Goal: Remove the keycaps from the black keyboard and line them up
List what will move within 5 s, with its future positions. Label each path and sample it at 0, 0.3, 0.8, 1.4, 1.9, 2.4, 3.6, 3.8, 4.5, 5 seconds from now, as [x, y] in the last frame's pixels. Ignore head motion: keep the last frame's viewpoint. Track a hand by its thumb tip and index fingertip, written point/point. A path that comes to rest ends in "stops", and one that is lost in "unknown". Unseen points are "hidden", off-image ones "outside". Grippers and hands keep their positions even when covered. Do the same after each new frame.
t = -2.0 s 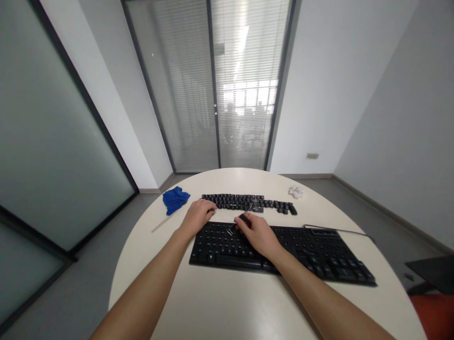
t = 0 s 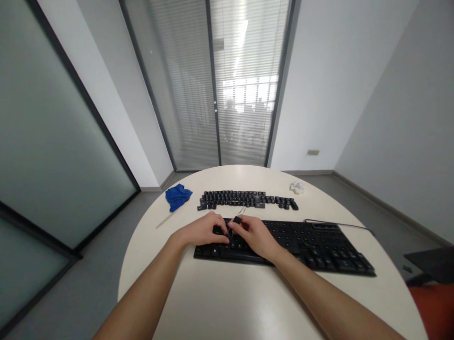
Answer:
wire keycap puller with black handle: [237, 220] [242, 216] [247, 212] [247, 212] [246, 214] [245, 214] [242, 219] [244, 217] [247, 214] [249, 211]
black keycap: [230, 234] [231, 227] [236, 224] [225, 209] [217, 205] [216, 206] [211, 207] stops
black keycap: hidden hidden hidden hidden hidden hidden [236, 237] [237, 229] [237, 224] [241, 222]
left hand: [229, 242]/[228, 237] [228, 232]/[231, 227] [233, 227]/[238, 223] [225, 212]/[228, 207] [220, 207]/[222, 203] [218, 209]/[220, 205] [231, 234]/[233, 231] [234, 238]/[233, 234] [234, 230]/[236, 222] [238, 228]/[239, 228]
right hand: [230, 224]/[233, 233] [235, 218]/[236, 224] [240, 212]/[241, 223] [241, 212]/[243, 223] [240, 213]/[242, 224] [239, 214]/[241, 225] [236, 222]/[237, 231] [238, 220]/[239, 226] [240, 216]/[240, 222] [243, 214]/[244, 223]

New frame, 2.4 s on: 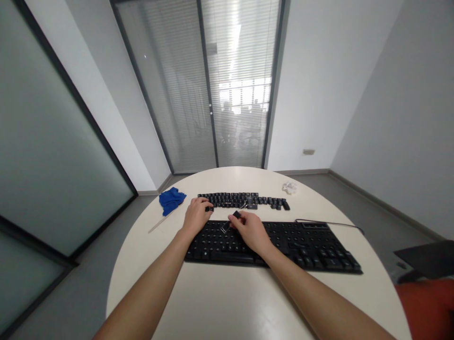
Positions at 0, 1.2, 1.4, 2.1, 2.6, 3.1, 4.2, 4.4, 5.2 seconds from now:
black keycap: hidden [224, 239] [225, 231] [226, 226] [230, 224] [229, 225] [213, 210] stops
left hand: [211, 211]/[213, 208] [221, 236]/[224, 233] [224, 240]/[223, 236] [225, 232]/[227, 224] [228, 230]/[230, 230] [231, 235]/[230, 229] [215, 214]/[216, 209] [216, 209]/[216, 203] [217, 210]/[217, 208]
right hand: [230, 216]/[232, 227] [226, 224]/[228, 233] [228, 221]/[230, 228] [230, 218]/[230, 224] stops

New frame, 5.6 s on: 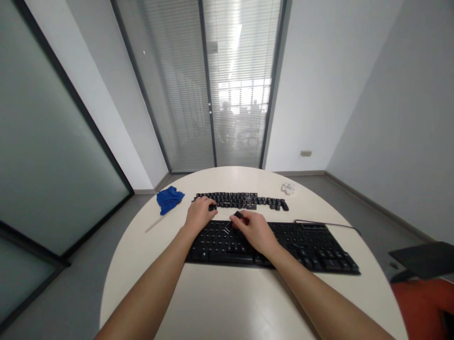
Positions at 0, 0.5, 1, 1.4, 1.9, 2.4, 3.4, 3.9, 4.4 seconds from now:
wire keycap puller with black handle: [238, 216] [233, 230] [237, 224] [238, 221] [243, 214] [243, 212] [245, 208] stops
black keycap: hidden [230, 248] [231, 246] [230, 236] [231, 225] [232, 222] [234, 218] [233, 214] [233, 212]
left hand: [216, 211]/[216, 205] [221, 239]/[225, 223] [220, 244]/[226, 225] [227, 246]/[227, 235] [231, 230]/[232, 225] [233, 226]/[231, 223] [231, 222]/[238, 219] [230, 216]/[236, 213] [230, 213]/[234, 209]
right hand: [232, 216]/[236, 227] [228, 238]/[237, 243] [230, 231]/[236, 239] [232, 226]/[234, 233] [236, 218]/[234, 220] [237, 215]/[236, 223] [238, 210]/[237, 218] [239, 207]/[236, 213] [237, 212]/[237, 209]

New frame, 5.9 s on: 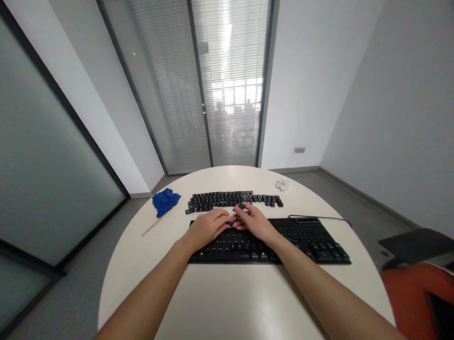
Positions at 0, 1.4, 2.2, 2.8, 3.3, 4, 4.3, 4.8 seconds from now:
wire keycap puller with black handle: [241, 207] [242, 209] [240, 215] [236, 227] [233, 227] [233, 224] [234, 222] [236, 215]
black keycap: [231, 223] [216, 208] [214, 208] [208, 209] stops
black keycap: hidden hidden hidden [235, 245] [235, 245] [234, 243] [233, 236] [229, 226]
left hand: [229, 226]/[234, 222] [216, 209]/[218, 207] [216, 209]/[216, 207] [230, 229]/[231, 220] [227, 232]/[231, 222] [229, 248]/[235, 236] [231, 245]/[231, 241] [229, 233]/[229, 226]
right hand: [233, 207]/[235, 211] [237, 212]/[236, 212] [235, 212]/[236, 219] [230, 229]/[233, 236] [225, 233]/[228, 236] [227, 228]/[229, 233] [229, 226]/[229, 229] [232, 216]/[230, 219]

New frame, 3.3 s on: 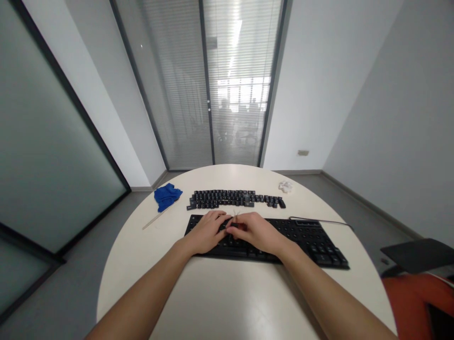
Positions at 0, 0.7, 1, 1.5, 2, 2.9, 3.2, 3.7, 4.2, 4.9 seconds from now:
wire keycap puller with black handle: [235, 226] [235, 223] [237, 221] [239, 214] [242, 211] [246, 207] [246, 209] [247, 209] [245, 214] [234, 229]
black keycap: [236, 243] [236, 241] [235, 235] [231, 224] [232, 222] [217, 207] [220, 204] [220, 205] [218, 205] [215, 206]
left hand: [228, 231]/[232, 221] [230, 246]/[236, 234] [232, 244]/[232, 240] [230, 231]/[230, 225] [231, 226]/[233, 220] [219, 209]/[221, 205] [222, 206]/[224, 201] [222, 208]/[223, 205] [226, 213]/[227, 209] [226, 234]/[238, 225]
right hand: [227, 231]/[229, 234] [230, 226]/[231, 231] [231, 224]/[230, 227] [235, 215]/[233, 218] [234, 215]/[231, 220] [243, 205]/[242, 207] [243, 205]/[242, 211] [243, 205]/[242, 212] [241, 210]/[241, 216] [230, 236]/[233, 239]

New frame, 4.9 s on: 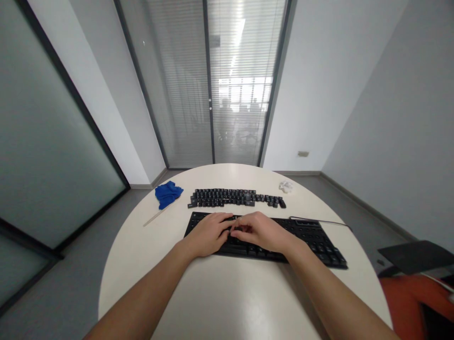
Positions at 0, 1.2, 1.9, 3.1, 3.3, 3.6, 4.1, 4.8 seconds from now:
wire keycap puller with black handle: [236, 228] [243, 215] [246, 210] [251, 207] [252, 207] [251, 209] [251, 213] [246, 227]
black keycap: hidden [237, 227] [239, 222] [227, 202] [227, 203] [227, 203] [225, 204] [222, 204]
left hand: [228, 232]/[239, 223] [235, 234]/[238, 223] [235, 227]/[239, 222] [229, 205]/[230, 201] [229, 206]/[229, 204] [227, 206]/[228, 204] [228, 211]/[230, 209] [232, 226]/[233, 217]
right hand: [232, 234]/[235, 237] [240, 216]/[236, 218] [238, 215]/[236, 219] [246, 211]/[244, 209] [247, 210]/[245, 208] [246, 211]/[245, 209] [247, 211]/[246, 215] [241, 236]/[244, 235]

